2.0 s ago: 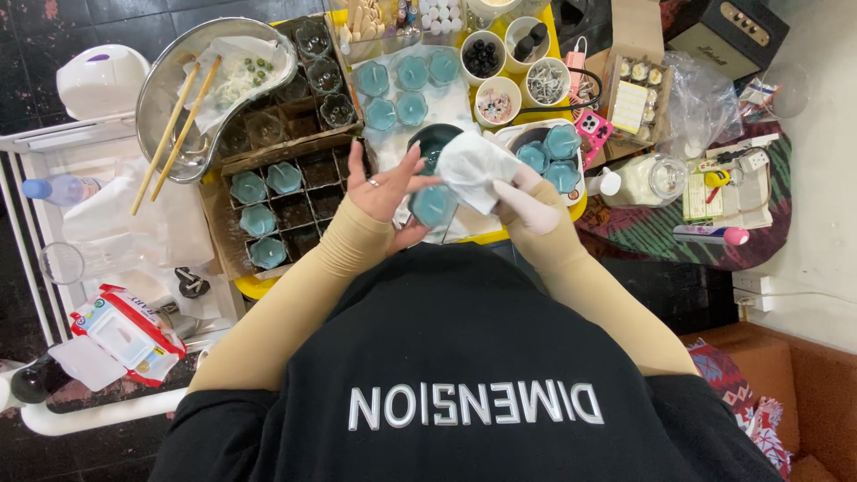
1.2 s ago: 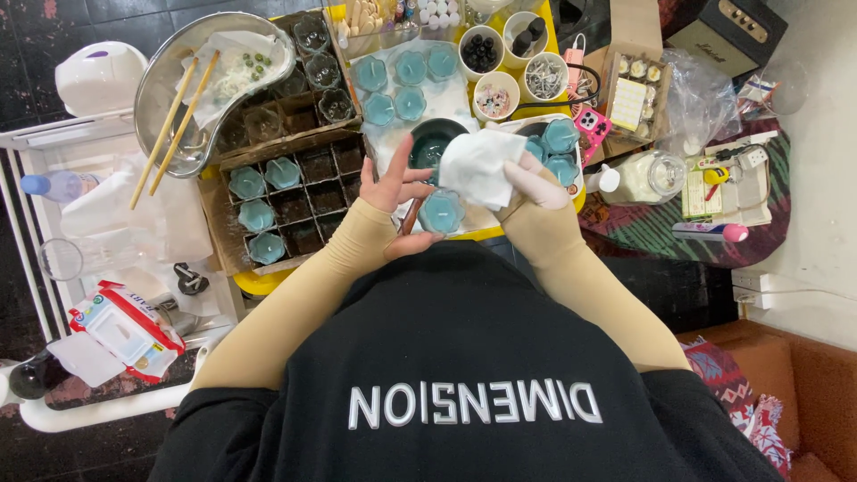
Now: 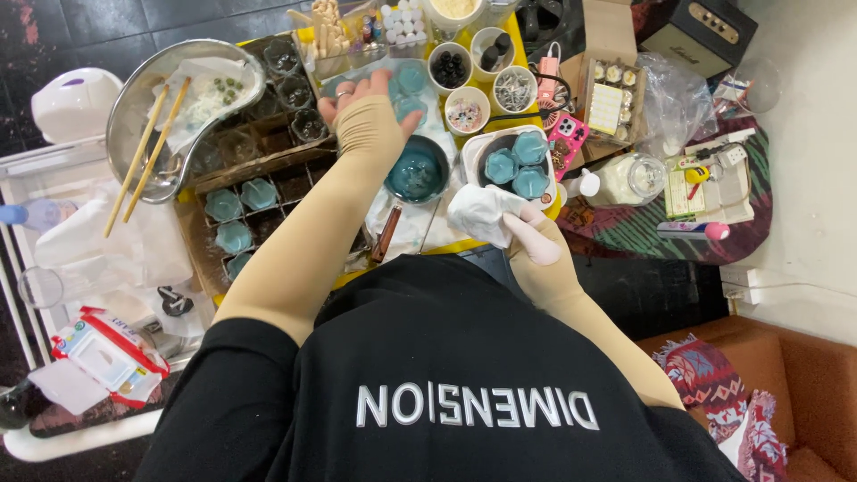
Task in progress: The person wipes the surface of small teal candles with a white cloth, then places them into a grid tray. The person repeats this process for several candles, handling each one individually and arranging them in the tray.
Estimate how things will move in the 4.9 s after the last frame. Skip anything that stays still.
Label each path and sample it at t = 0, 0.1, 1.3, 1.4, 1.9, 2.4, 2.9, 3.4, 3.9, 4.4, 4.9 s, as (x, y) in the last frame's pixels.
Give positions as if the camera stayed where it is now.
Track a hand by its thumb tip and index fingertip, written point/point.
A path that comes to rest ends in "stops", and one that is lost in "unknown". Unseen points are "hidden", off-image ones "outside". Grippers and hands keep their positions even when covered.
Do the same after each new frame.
white cloth: (482, 213) (472, 214) (404, 231) (410, 228) (411, 231) (410, 208) (395, 217) (440, 201) (430, 205) (418, 201) (427, 206)
teal candle in glass cup: (258, 194) (258, 194) (242, 193) (238, 193) (292, 216) (353, 209) (371, 209) (368, 206) (390, 204) (386, 192) (365, 188)
left hand: (415, 127)/(384, 79) (394, 135)/(363, 96) (264, 207)/(209, 198) (259, 206)/(205, 191) (273, 229)/(288, 207) (339, 226)/(338, 187) (362, 207)/(365, 193) (341, 201)/(369, 187) (396, 234)/(377, 187) (388, 216)/(368, 176) (358, 205)/(345, 168)
right hand: (504, 221)/(485, 199) (502, 218)/(479, 198) (428, 234)/(402, 218) (430, 239)/(415, 219) (433, 234)/(413, 223) (425, 221)/(402, 196) (426, 243)/(397, 210) (464, 209)/(443, 177) (448, 216)/(420, 182) (433, 244)/(429, 187) (446, 242)/(435, 194)

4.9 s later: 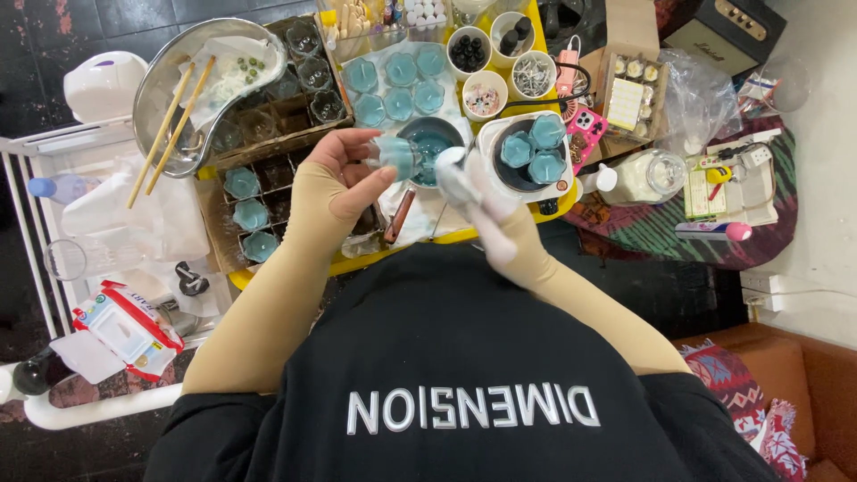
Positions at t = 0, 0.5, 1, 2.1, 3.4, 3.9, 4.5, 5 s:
white cloth: (455, 177) (449, 159) (454, 165) (465, 157) (462, 182) (457, 180) (486, 182) (475, 184)
teal candle in glass cup: (394, 158) (420, 170) (422, 176) (430, 199) (407, 187) (422, 194) (385, 133) (390, 134)
left hand: (387, 173)/(375, 136) (420, 203)/(414, 140) (433, 203)/(412, 149) (431, 235)/(389, 124) (403, 217)/(385, 138) (419, 215)/(422, 164) (393, 153)/(373, 92) (401, 163)/(379, 105)
right hand: (473, 215)/(464, 163) (459, 209)/(450, 162) (464, 197)/(448, 162) (493, 177)/(479, 136) (484, 197)/(461, 157) (459, 198)/(452, 159) (513, 190)/(496, 150) (507, 183)/(483, 152)

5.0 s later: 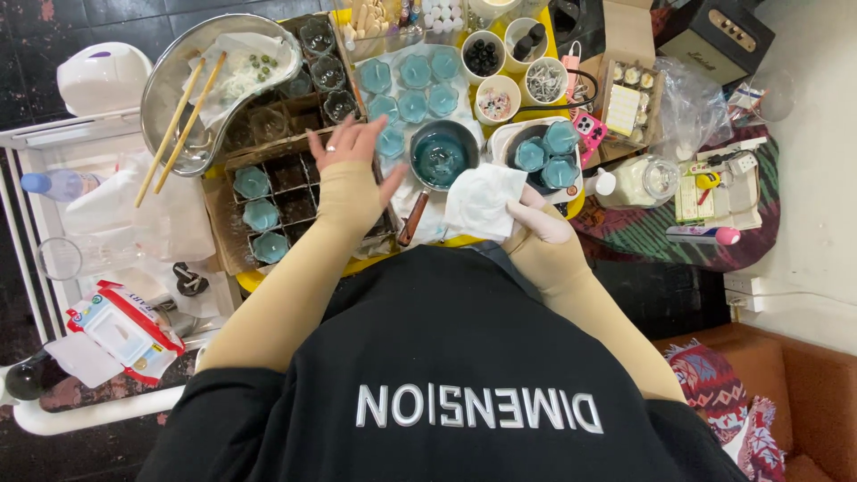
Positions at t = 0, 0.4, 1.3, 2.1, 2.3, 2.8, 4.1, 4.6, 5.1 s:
white cloth: (482, 201) (429, 217) (307, 252) (409, 258) (437, 247) (435, 258) hidden hidden hidden
thin metal spatula: (449, 216) (449, 216) (449, 216) (449, 216) (449, 216) (449, 216) (449, 216) (370, 218) (294, 226)
left hand: (405, 176)/(383, 119) (416, 234)/(420, 206) (289, 278)/(315, 237) (398, 277)/(392, 246) (422, 258)/(408, 213) (430, 266)/(424, 219) (324, 289)/(319, 282) (279, 290)/(275, 282) (233, 280)/(227, 270)
right hand: (514, 200)/(490, 168) (458, 214)/(435, 194) (467, 247)/(456, 235) (420, 262)/(413, 250) (446, 242)/(437, 226) (449, 272)/(423, 265) (473, 248)/(452, 242) (405, 208)/(411, 203) (293, 224)/(276, 223)

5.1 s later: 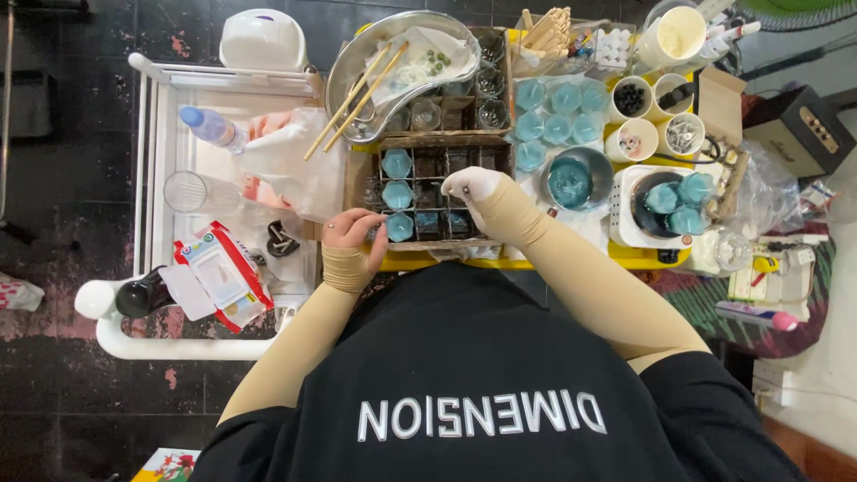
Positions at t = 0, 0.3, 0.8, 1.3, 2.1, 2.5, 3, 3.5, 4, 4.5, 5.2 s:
thin metal spatula: (451, 195) (453, 195) (464, 209) (458, 213) (458, 203) (458, 207) (460, 208) (471, 190) (582, 238) (569, 242) (478, 216)
left hand: (382, 228)/(381, 218) (387, 225)/(383, 208) (387, 220)/(379, 201) stops
right hand: (460, 193)/(448, 187) (466, 196)/(449, 192) (472, 210)/(459, 203) (461, 222)/(452, 208) (467, 202)/(458, 194) (465, 208)/(459, 202) (466, 205)/(464, 201) (491, 188)/(497, 190) (580, 271)/(570, 261) (571, 295)/(558, 279) (517, 229)/(506, 228)

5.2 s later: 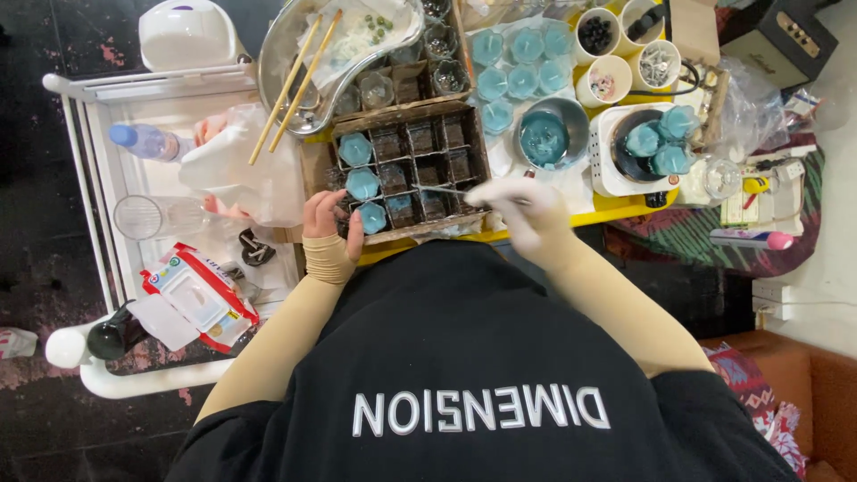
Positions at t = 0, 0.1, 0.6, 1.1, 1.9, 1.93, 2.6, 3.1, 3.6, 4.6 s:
thin metal spatula: (453, 191) (426, 180) (427, 194) (425, 196) (408, 181) (408, 181) (383, 169) (382, 165) (398, 166) (532, 164)
right hand: (492, 199)/(480, 200) (452, 189)/(443, 185) (438, 188)/(428, 184) (432, 195)/(423, 194) (408, 183)/(402, 178) (407, 181)/(401, 176) (387, 168)/(378, 164) (382, 162)/(376, 156) (399, 165)/(394, 164) (600, 162)/(613, 152)

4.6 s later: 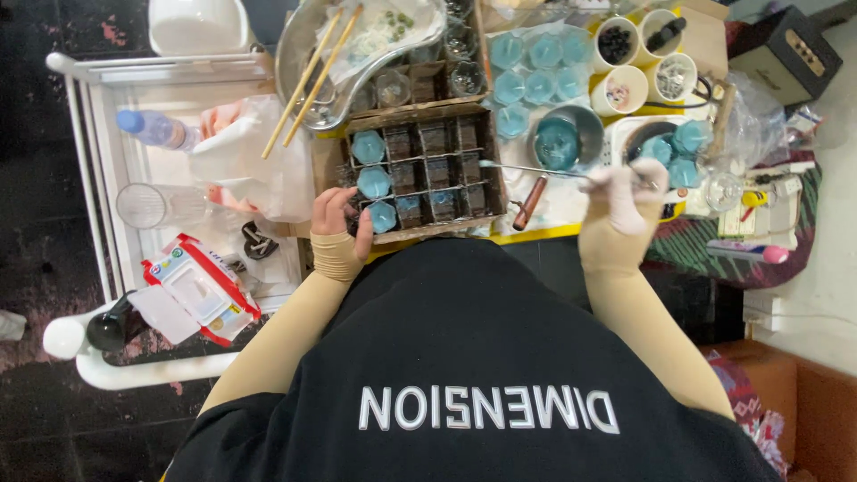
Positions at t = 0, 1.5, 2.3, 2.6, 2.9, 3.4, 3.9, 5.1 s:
thin metal spatula: (549, 171) (651, 190) (469, 140) (427, 137) (433, 137) (442, 124) (452, 133) (432, 192)
right hand: (618, 174)/(632, 164) (711, 206)/(719, 199) (477, 139)/(466, 132) (424, 138)/(415, 131) (428, 138)/(421, 131) (445, 120)/(436, 116) (466, 110)/(458, 106) (425, 191)/(420, 185)

